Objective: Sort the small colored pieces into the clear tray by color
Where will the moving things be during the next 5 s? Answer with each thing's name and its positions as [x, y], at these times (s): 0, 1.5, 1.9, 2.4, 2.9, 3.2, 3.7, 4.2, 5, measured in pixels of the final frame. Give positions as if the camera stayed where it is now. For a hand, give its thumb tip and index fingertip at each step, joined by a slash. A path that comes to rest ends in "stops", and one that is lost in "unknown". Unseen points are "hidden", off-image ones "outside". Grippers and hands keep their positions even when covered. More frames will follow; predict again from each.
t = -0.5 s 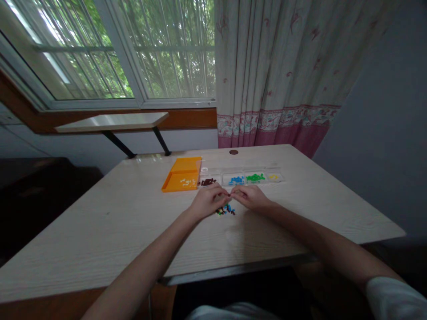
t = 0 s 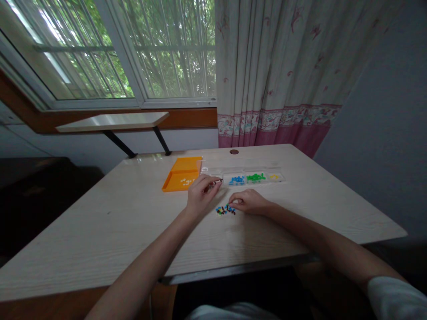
small brown piece: [222, 180] [211, 178] hidden hidden hidden hidden hidden hidden hidden
small blue piece: [228, 206] [233, 199] [230, 196] [230, 194] [233, 188] [245, 181] [246, 178] [244, 178] hidden
small blue piece: hidden hidden hidden hidden hidden [219, 209] [219, 209] [219, 206] [227, 194]
left hand: [219, 185]/[220, 182] [210, 181]/[212, 178] [230, 199]/[231, 197] [227, 197]/[228, 196] [225, 197]/[227, 197] [215, 211]/[216, 212] [216, 212]/[216, 213] [217, 208]/[216, 210] [224, 192]/[225, 195]
right hand: [232, 206]/[230, 204] [233, 203]/[233, 201] [231, 197]/[232, 196] [232, 195]/[231, 194] [236, 191]/[234, 190] [247, 181]/[245, 179] [249, 180]/[247, 177] [248, 179]/[246, 177] [231, 197]/[230, 196]

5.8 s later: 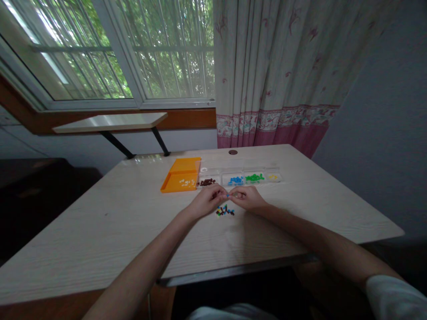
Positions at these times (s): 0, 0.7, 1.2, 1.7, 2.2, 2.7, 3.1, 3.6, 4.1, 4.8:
small blue piece: [228, 196] [242, 181] [241, 180] [240, 179] hidden hidden hidden hidden hidden hidden
small brown piece: hidden [226, 209] [225, 201] [225, 196] [226, 194] [228, 194] [229, 194] [220, 182] [217, 178] [214, 176]
left hand: [227, 196]/[227, 197] [226, 208]/[230, 211] [223, 202]/[225, 203] [223, 197]/[224, 198] [224, 196]/[225, 196] [228, 198]/[228, 196] [226, 196]/[227, 196] [217, 184]/[218, 184] [213, 181]/[213, 181] [211, 180]/[211, 180]
right hand: [230, 198]/[230, 197] [244, 181]/[242, 179] [244, 181]/[242, 179] [242, 179]/[241, 178] [231, 199]/[228, 195] [233, 197]/[230, 196] [233, 196]/[232, 196] [235, 202]/[233, 203] [235, 215]/[230, 214] [239, 213]/[234, 214]

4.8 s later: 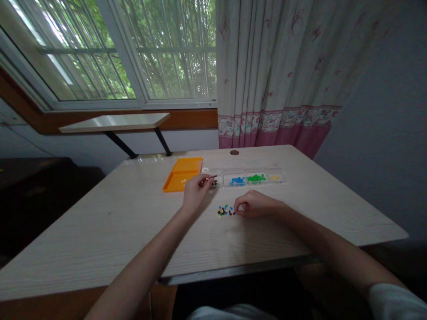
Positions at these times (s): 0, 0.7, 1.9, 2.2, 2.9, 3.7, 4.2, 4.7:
small brown piece: [234, 213] [235, 214] [231, 195] [226, 188] [222, 183] [217, 182] hidden hidden
small blue piece: hidden hidden hidden [233, 210] [232, 209] [233, 201] [231, 198] [231, 197]
left hand: [213, 180]/[213, 180] [213, 183]/[212, 185] [229, 197]/[230, 197] [223, 191]/[224, 190] [220, 186]/[220, 185] [215, 185]/[216, 183] [228, 201]/[230, 202] [228, 199]/[229, 200]
right hand: [241, 213]/[235, 214] [239, 215]/[235, 216] [232, 192]/[233, 197] [232, 201]/[233, 202] [234, 211]/[233, 208] [235, 202]/[233, 201] [234, 201]/[233, 199] [233, 199]/[232, 197]

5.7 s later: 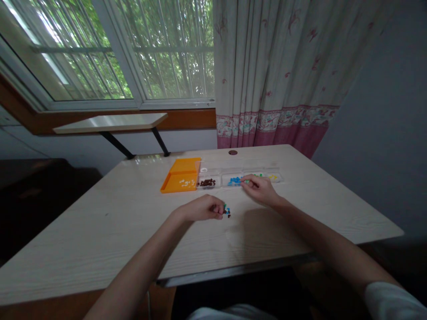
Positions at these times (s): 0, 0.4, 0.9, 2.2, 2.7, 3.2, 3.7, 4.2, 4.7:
small white piece: [222, 215] [225, 202] [225, 193] [229, 196] [230, 193] [229, 192] [218, 182] [219, 183] [187, 178]
left hand: [223, 219]/[222, 219] [225, 203]/[223, 204] [225, 192]/[224, 191] [229, 197]/[226, 196] [227, 193]/[228, 193] [226, 194]/[227, 194] [216, 185]/[216, 184] [217, 185]/[217, 184] [187, 178]/[184, 178]
right hand: [242, 185]/[241, 182] [243, 182]/[242, 181] [242, 176]/[241, 175] [231, 199]/[229, 197] [233, 195]/[232, 192] [232, 195]/[231, 192] [234, 210]/[229, 208] [234, 212]/[230, 211] [235, 208]/[232, 207]

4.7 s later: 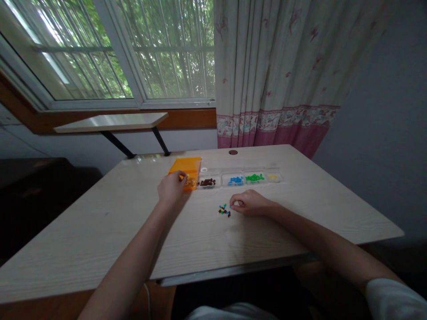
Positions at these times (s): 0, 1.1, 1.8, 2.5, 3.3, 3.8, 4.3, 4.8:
small blue piece: [231, 205] [229, 194] [228, 195] [239, 182] [240, 178] hidden hidden hidden
small blue piece: hidden hidden hidden [220, 208] [219, 204] [221, 200] [226, 199] [232, 188]
left hand: [187, 177]/[184, 177] [226, 197]/[226, 195] [228, 198]/[227, 197] [217, 207]/[220, 210] [215, 205]/[218, 206] [219, 201]/[219, 203] [225, 199]/[225, 201] [223, 201]/[225, 202]
right hand: [234, 208]/[232, 207] [231, 195]/[230, 195] [231, 198]/[230, 196] [242, 185]/[241, 183] [244, 180]/[242, 178] [241, 181]/[238, 178] [229, 201]/[227, 200] [235, 191]/[233, 191]

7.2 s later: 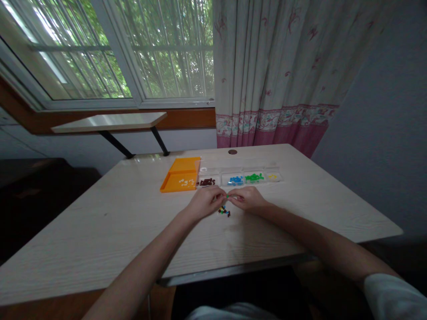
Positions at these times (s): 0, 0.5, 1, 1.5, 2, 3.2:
small green piece: [227, 196] [239, 185] [239, 184] [253, 175] hidden hidden
small dark piece: hidden hidden hidden [222, 208] [223, 209] [228, 201]
left hand: [225, 198]/[226, 198] [220, 206]/[223, 208] [220, 206]/[222, 209] [220, 207]/[222, 210] [222, 208]/[222, 211] [226, 202]/[226, 204]
right hand: [230, 199]/[228, 196] [240, 187]/[238, 185] [241, 185]/[239, 184] [255, 177]/[254, 176] [253, 178]/[251, 177] [231, 204]/[229, 204]

